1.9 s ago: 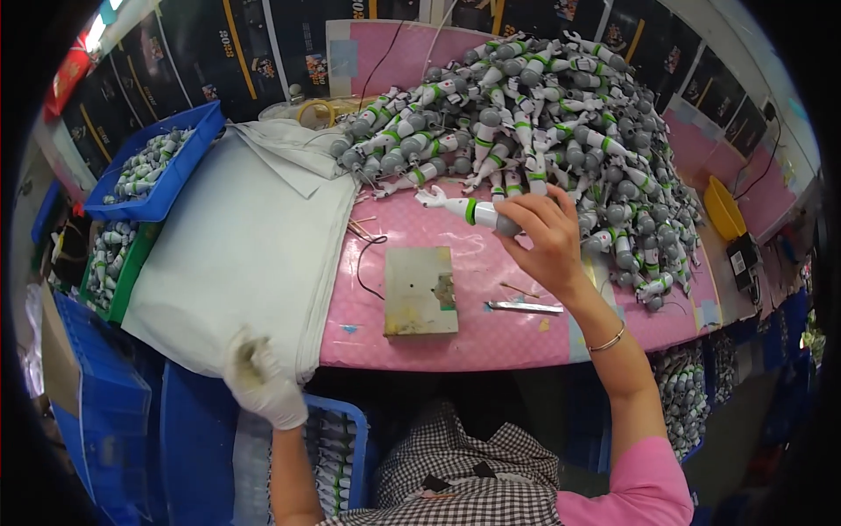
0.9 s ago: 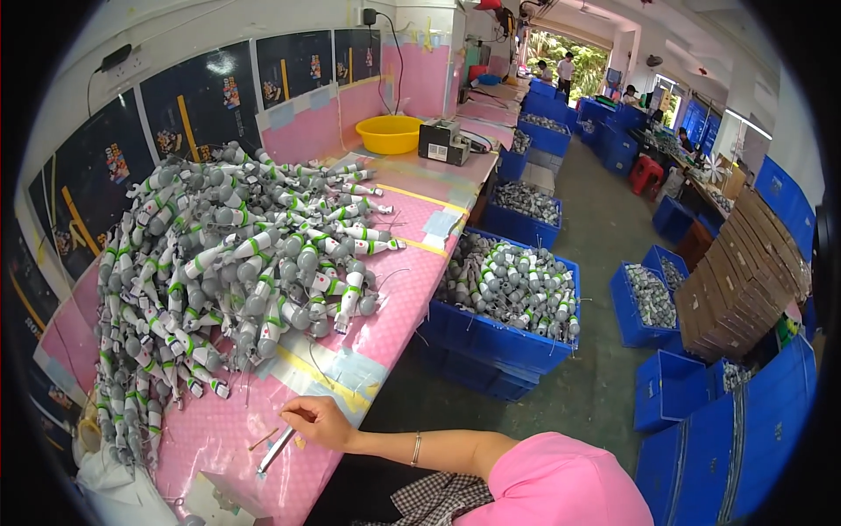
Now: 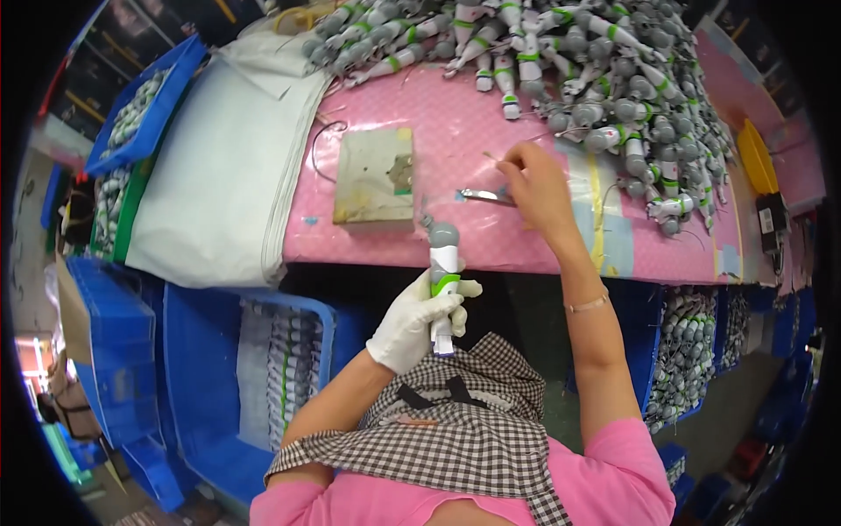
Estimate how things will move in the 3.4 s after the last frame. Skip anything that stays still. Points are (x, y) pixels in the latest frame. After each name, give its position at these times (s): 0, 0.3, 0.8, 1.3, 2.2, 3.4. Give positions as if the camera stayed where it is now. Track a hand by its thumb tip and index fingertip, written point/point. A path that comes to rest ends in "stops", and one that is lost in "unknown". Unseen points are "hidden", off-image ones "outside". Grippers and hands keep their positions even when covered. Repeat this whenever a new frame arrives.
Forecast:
white, green and gray toy arm: (444, 280) (442, 283) (439, 289) (439, 293) (397, 245) (390, 267)
thin wooden swab stick: (497, 159) (458, 265) (454, 278) (501, 227) (510, 176) (510, 176)
left hand: (453, 287)/(459, 264) (447, 306)/(458, 273) (423, 280)/(453, 272) (430, 269)/(452, 275) (351, 215)/(405, 202) (404, 247)/(406, 244)
right hand: (505, 163)/(509, 161) (472, 267)/(466, 259) (471, 279)/(465, 273) (499, 239)/(497, 233) (426, 316)/(425, 284) (428, 178)/(422, 186)

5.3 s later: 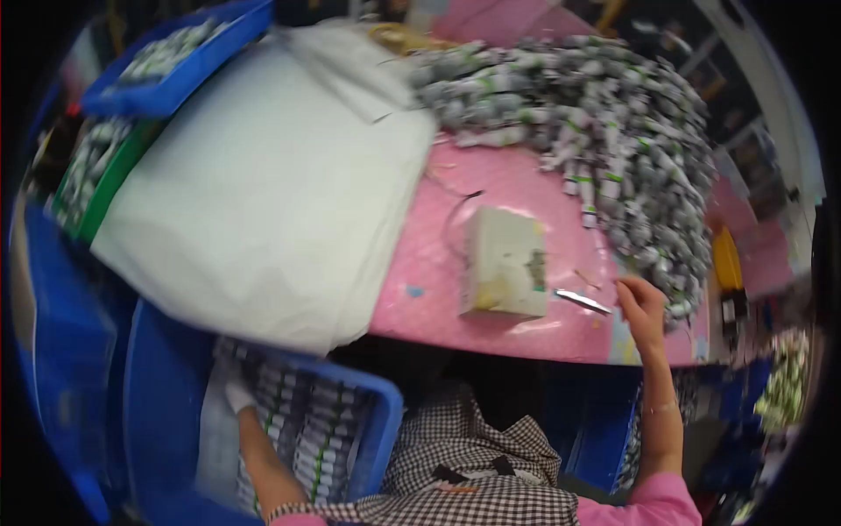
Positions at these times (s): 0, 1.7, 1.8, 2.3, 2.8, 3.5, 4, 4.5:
white, green and gray toy arm: hidden (560, 293) (546, 305) (520, 369) (514, 398) (513, 337) (510, 344) (227, 404)
left hand: (242, 363)/(233, 347) (552, 260)/(548, 241) (528, 258)/(544, 249) (506, 309)/(543, 320) (533, 373)/(530, 362) (531, 303)/(528, 297) (524, 310)/(522, 304) (239, 404)/(236, 396)
right hand: (620, 287)/(616, 284) (570, 353)/(568, 318) (542, 368)/(559, 338) (596, 269)/(578, 253) (585, 279)/(568, 272) (546, 272)/(537, 284) (566, 239)/(555, 245) (520, 150)/(503, 139)

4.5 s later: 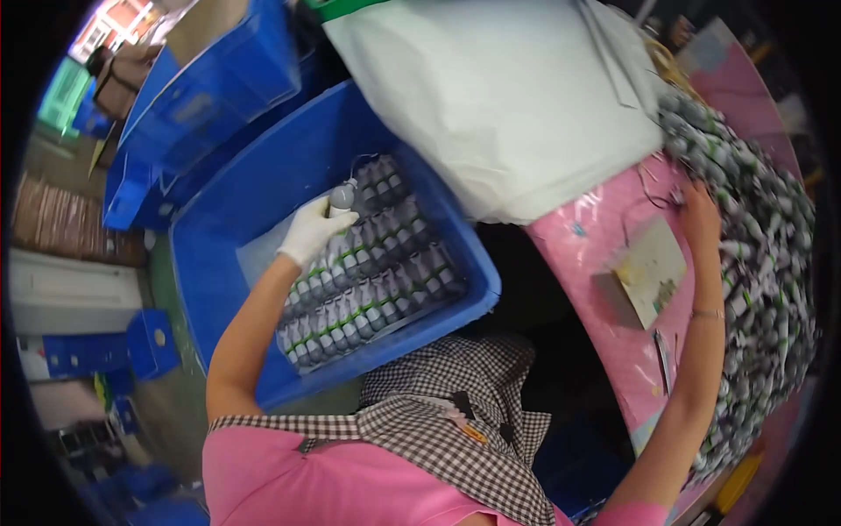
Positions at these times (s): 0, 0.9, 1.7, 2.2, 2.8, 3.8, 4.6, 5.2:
white, green and gray toy arm: (336, 208) (373, 173) hidden hidden hidden hidden hidden hidden
white, green and gray toy arm: (686, 192) (704, 311) (658, 330) (640, 314) (620, 315) (628, 322) stops
thin wooden swab stick: (689, 369) (689, 369) (689, 369) (686, 357) (664, 325) (661, 322) (659, 319) (653, 320)
left hand: (347, 215)/(348, 209) (370, 183)/(367, 170) (643, 298)/(647, 278) (633, 326)/(638, 288) (607, 325)/(616, 273) (610, 329)/(630, 278) stops
right hand: (690, 203)/(683, 186) (675, 372)/(685, 364) (621, 395)/(633, 336) (683, 353)/(689, 347) (631, 326)/(638, 322) (638, 329)/(647, 324) (638, 329)/(647, 322) (631, 332)/(641, 324)

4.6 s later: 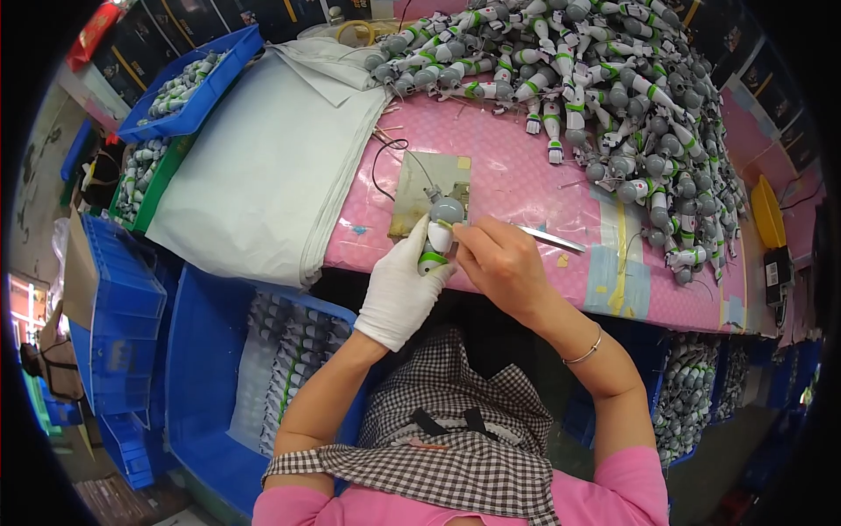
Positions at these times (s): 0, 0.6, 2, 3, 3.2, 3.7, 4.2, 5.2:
white, green and gray toy arm: (435, 255) (434, 254) (432, 251) (420, 268) (424, 294) (417, 267) (425, 254) (239, 392)
white, green and gray toy arm: (478, 89) (478, 89) (478, 89) (478, 89) (478, 89) (478, 89) (478, 89) (520, 85)
thin wooden swab stick: (453, 227) (455, 232) (459, 231) hidden hidden (556, 221) stops
left hand: (449, 267)/(426, 215) (447, 268)/(431, 216) (445, 264)/(434, 232) (376, 214)/(458, 215) (384, 235)/(461, 244) (440, 249)/(438, 249) (434, 223)/(451, 233) (256, 381)/(257, 377)
right hand: (466, 246)/(462, 236) (465, 253)/(459, 242) (476, 240)/(473, 230) (510, 205)/(496, 196) (524, 185)/(510, 171) (478, 205)/(480, 204) (472, 207)/(482, 215) (543, 91)/(542, 69)

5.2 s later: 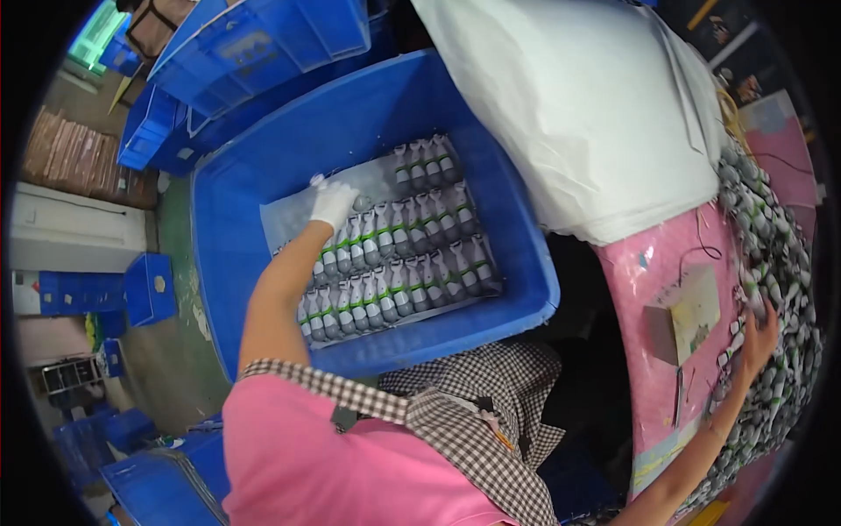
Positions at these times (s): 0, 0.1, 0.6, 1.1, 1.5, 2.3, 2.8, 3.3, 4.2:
white, green and gray toy arm: (325, 189) (346, 179) (395, 169) hidden hidden hidden hidden hidden hidden
white, green and gray toy arm: (754, 297) (760, 332) (718, 457) (690, 361) (691, 343) (642, 371) (639, 403) (670, 360) (667, 363)
left hand: (353, 198)/(357, 196) (363, 190)/(366, 191) (401, 182)/(401, 173) (673, 362)/(710, 311) (702, 311)/(703, 296) (671, 319)/(669, 346) (650, 383)/(637, 380) (690, 339)/(679, 335) (686, 340)/(677, 340)
right hand: (755, 318)/(768, 307) (761, 360)/(773, 349) (724, 483)/(730, 461) (702, 360)/(711, 335) (663, 406)/(659, 362) (686, 384)/(683, 365) (696, 364)/(689, 352) (690, 338)/(679, 343) (701, 346)/(691, 348)

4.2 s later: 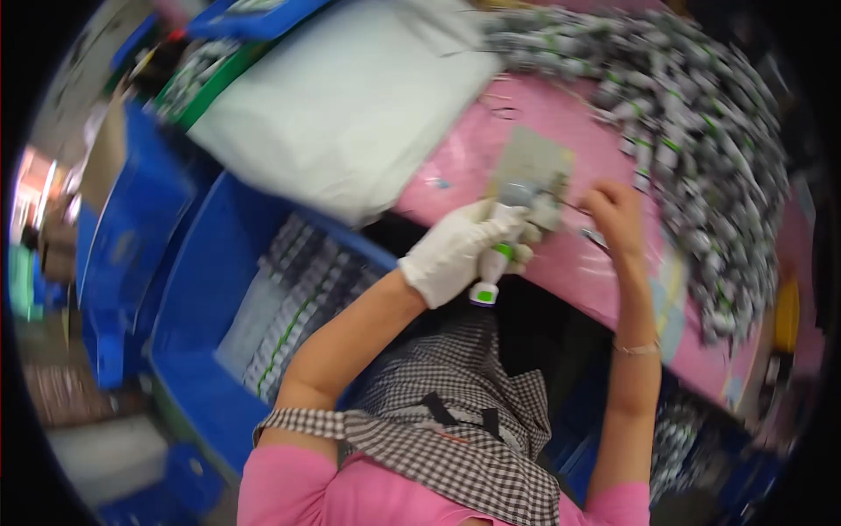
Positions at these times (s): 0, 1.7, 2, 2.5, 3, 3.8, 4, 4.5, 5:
white, green and gray toy arm: (501, 246) (234, 351) hidden hidden hidden hidden hidden hidden hidden
white, green and gray toy arm: (650, 151) (650, 151) (649, 148) (646, 174) (563, 193) (492, 291) (496, 309) (504, 241) (516, 237)
left hand: (511, 209)/(521, 215) (252, 330)/(249, 325) (272, 278)/(274, 269) (431, 200)/(442, 189) (539, 152)/(561, 157) (484, 229)/(532, 267) (510, 262)/(532, 284) (532, 231)/(525, 223) (540, 209)/(544, 220)
right hand: (582, 193)/(578, 204) (657, 166)/(662, 156) (635, 157)/(649, 143) (659, 214)/(655, 197) (601, 282)/(593, 229) (597, 209)/(581, 198) (585, 216)/(571, 208) (568, 202)/(566, 202) (569, 204)/(569, 204)

